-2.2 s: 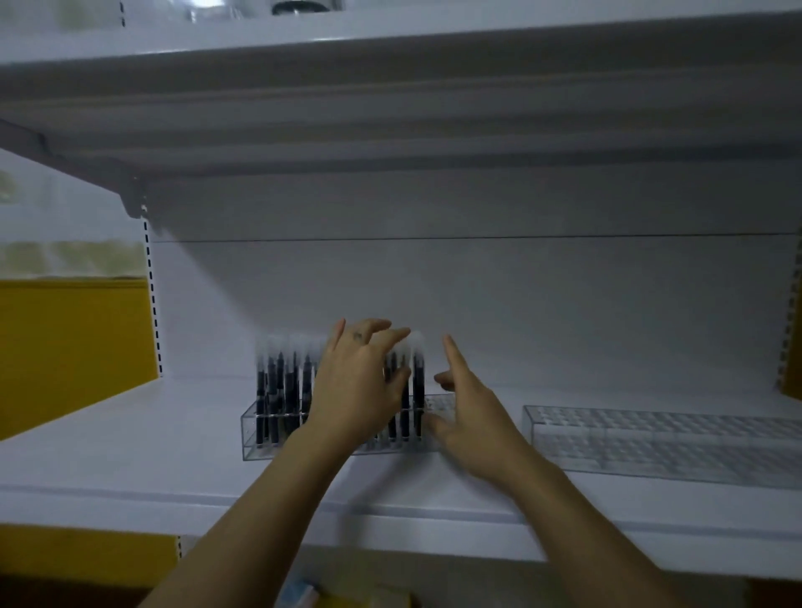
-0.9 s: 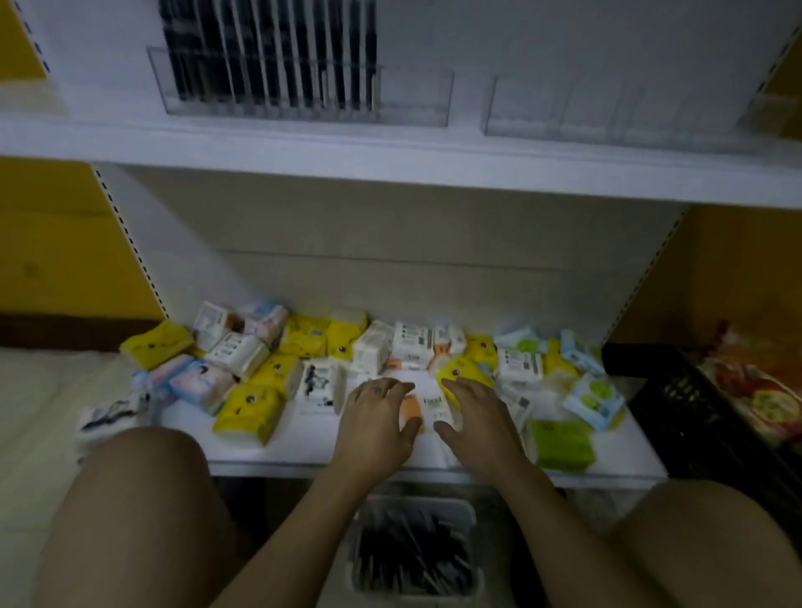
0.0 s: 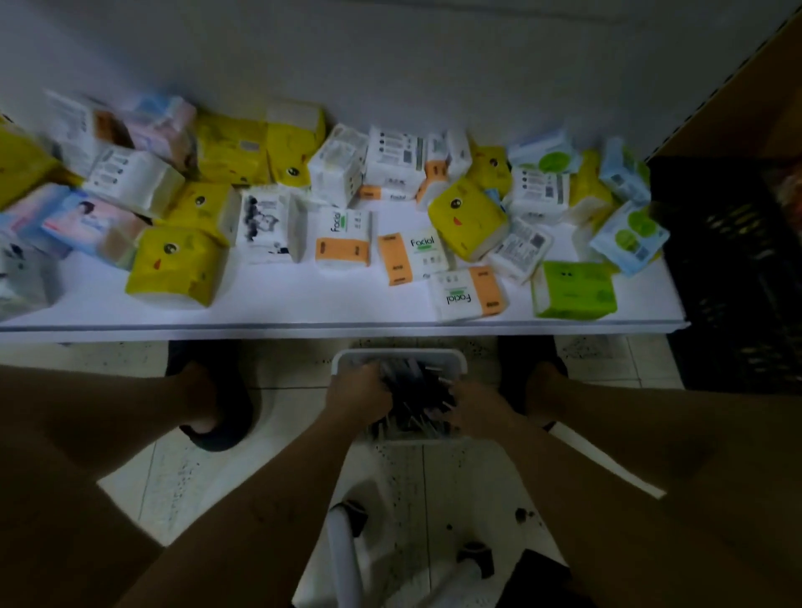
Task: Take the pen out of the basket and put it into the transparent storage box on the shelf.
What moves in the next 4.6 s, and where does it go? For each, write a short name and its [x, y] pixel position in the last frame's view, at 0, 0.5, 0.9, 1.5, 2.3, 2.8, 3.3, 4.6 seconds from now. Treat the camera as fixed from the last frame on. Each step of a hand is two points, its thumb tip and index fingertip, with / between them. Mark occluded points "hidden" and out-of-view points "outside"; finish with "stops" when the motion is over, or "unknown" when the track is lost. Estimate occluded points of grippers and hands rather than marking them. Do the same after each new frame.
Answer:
black pen with clear cap and pale end: hidden hidden hidden hidden hidden hidden [361, 394] [403, 350]
black pen with clear cap and pale end: hidden hidden hidden hidden hidden hidden [413, 409] [453, 315]
left hand: [384, 389]/[383, 385] [382, 422]/[375, 419] [382, 415]/[370, 408] [371, 419]/[364, 420] [366, 404]/[365, 409] [359, 404]/[362, 412] [364, 384]/[369, 394] [406, 297]/[406, 296]
right hand: [439, 412]/[448, 401] [426, 410]/[423, 405] [404, 420]/[401, 398] [396, 431]/[398, 410] [401, 430]/[410, 418] [406, 418]/[413, 414] [399, 406]/[409, 422] [430, 302]/[427, 309]

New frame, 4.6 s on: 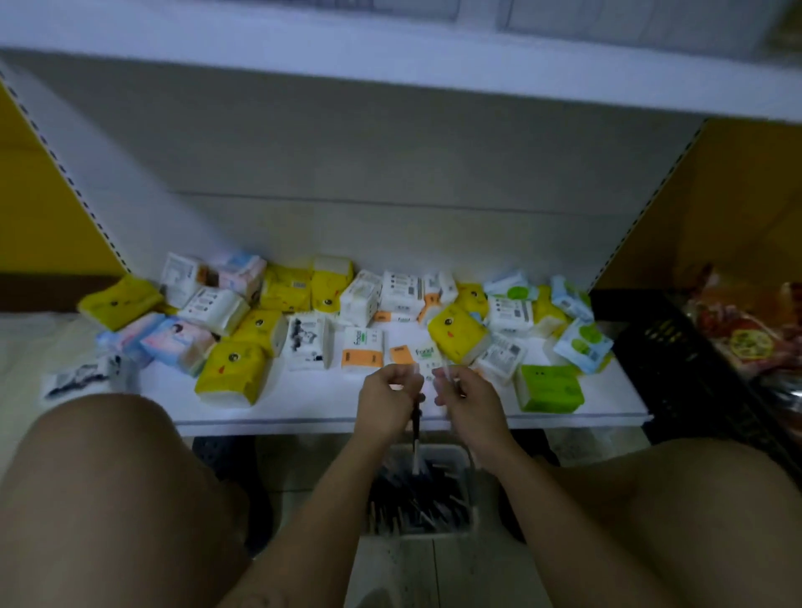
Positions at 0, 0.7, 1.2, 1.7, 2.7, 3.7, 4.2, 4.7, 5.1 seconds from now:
black pen with clear cap and pale end: [416, 420] [432, 228] outside outside outside outside hidden hidden hidden
black pen with clear cap and pale end: [451, 386] [484, 215] outside outside outside outside stops
left hand: [419, 372]/[419, 373] [456, 160]/[466, 123] outside outside outside outside outside [429, 310]/[425, 277] [407, 434]/[401, 412]
right hand: [435, 376]/[433, 381] [472, 154]/[476, 143] outside outside outside outside outside [447, 316]/[449, 275] [431, 438]/[435, 406]

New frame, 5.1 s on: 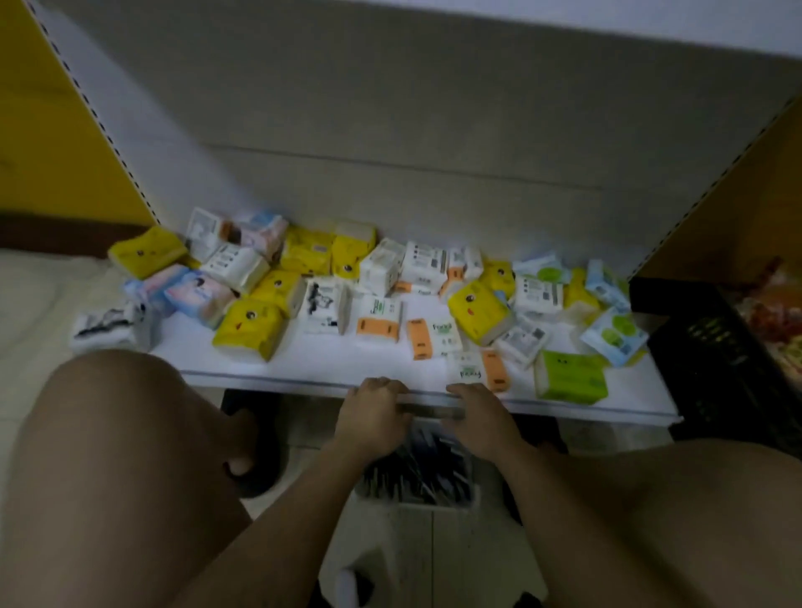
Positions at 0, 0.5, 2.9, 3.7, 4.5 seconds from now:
black pen with clear cap: hidden hidden [405, 445] [403, 313] outside
black pen with clear cap: hidden hidden [452, 459] [454, 320] outside
left hand: [412, 413]/[408, 390] [388, 468]/[385, 464] [406, 433]/[407, 452] [411, 302]/[413, 318] outside
right hand: [437, 420]/[445, 387] [443, 485]/[443, 485] [464, 473]/[460, 489] [445, 322]/[434, 331] outside

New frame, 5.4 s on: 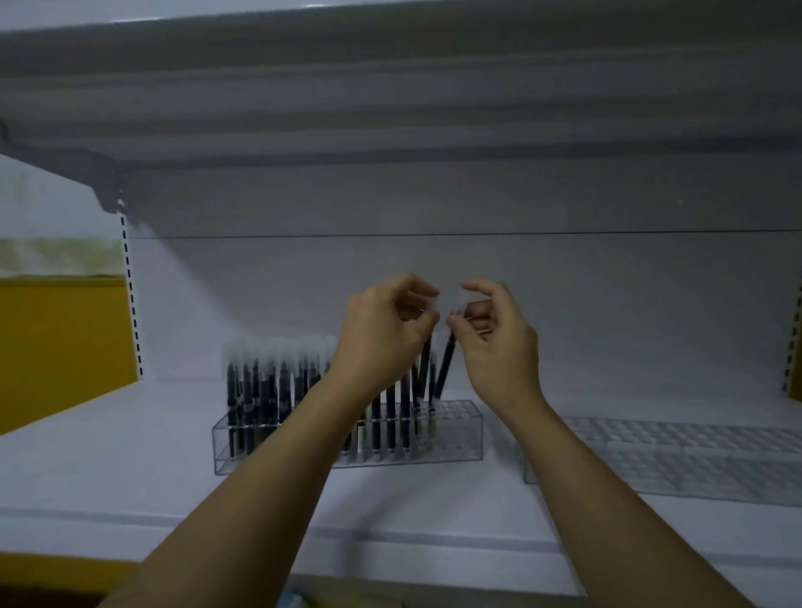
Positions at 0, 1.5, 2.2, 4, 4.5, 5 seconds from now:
black pen with clear cap: [426, 351] [420, 393] hidden hidden hidden hidden
black pen with clear cap: [447, 353] [432, 393] [432, 393] hidden hidden hidden
left hand: [439, 309]/[438, 295] [420, 355]/[418, 332] outside/[454, 594] outside outside outside
right hand: [451, 313]/[459, 285] [446, 390]/[456, 329] outside outside outside outside

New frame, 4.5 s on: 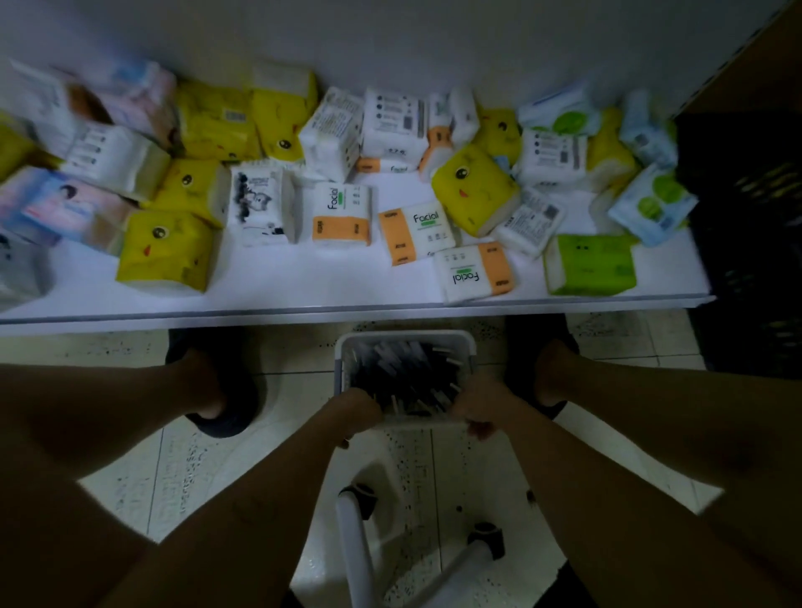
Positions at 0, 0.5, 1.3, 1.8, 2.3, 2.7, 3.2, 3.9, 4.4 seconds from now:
black pen with clear cap: [365, 405] [369, 389] [376, 304] hidden hidden hidden hidden hidden hidden
black pen with clear cap: [459, 397] [463, 387] [457, 290] hidden hidden hidden hidden hidden hidden
left hand: [375, 410]/[362, 409] [359, 400]/[366, 406] [373, 293]/[389, 309] unknown
right hand: [449, 416]/[461, 420] [471, 411]/[469, 414] [458, 299]/[435, 287] unknown

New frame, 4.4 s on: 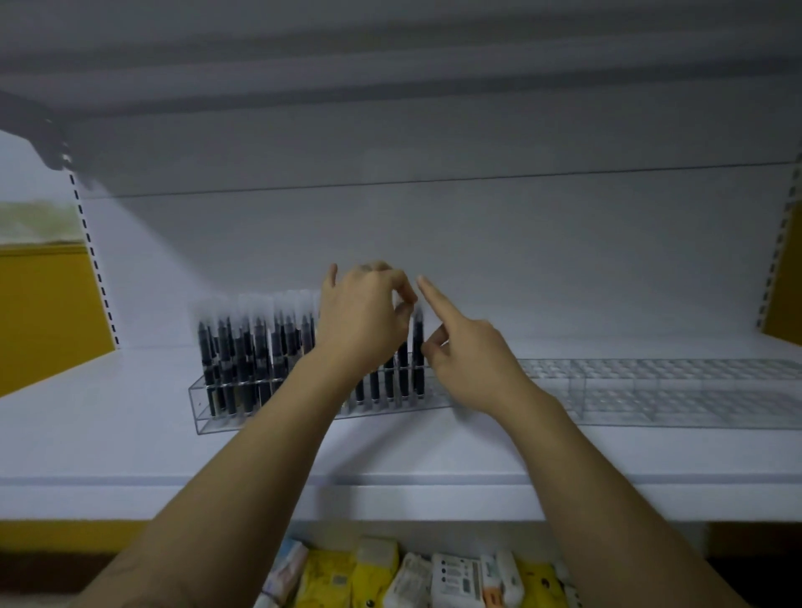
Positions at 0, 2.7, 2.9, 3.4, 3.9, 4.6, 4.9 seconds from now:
left hand: [408, 293]/[411, 291] outside outside outside outside outside outside
right hand: [426, 342]/[420, 270] outside outside outside outside outside outside

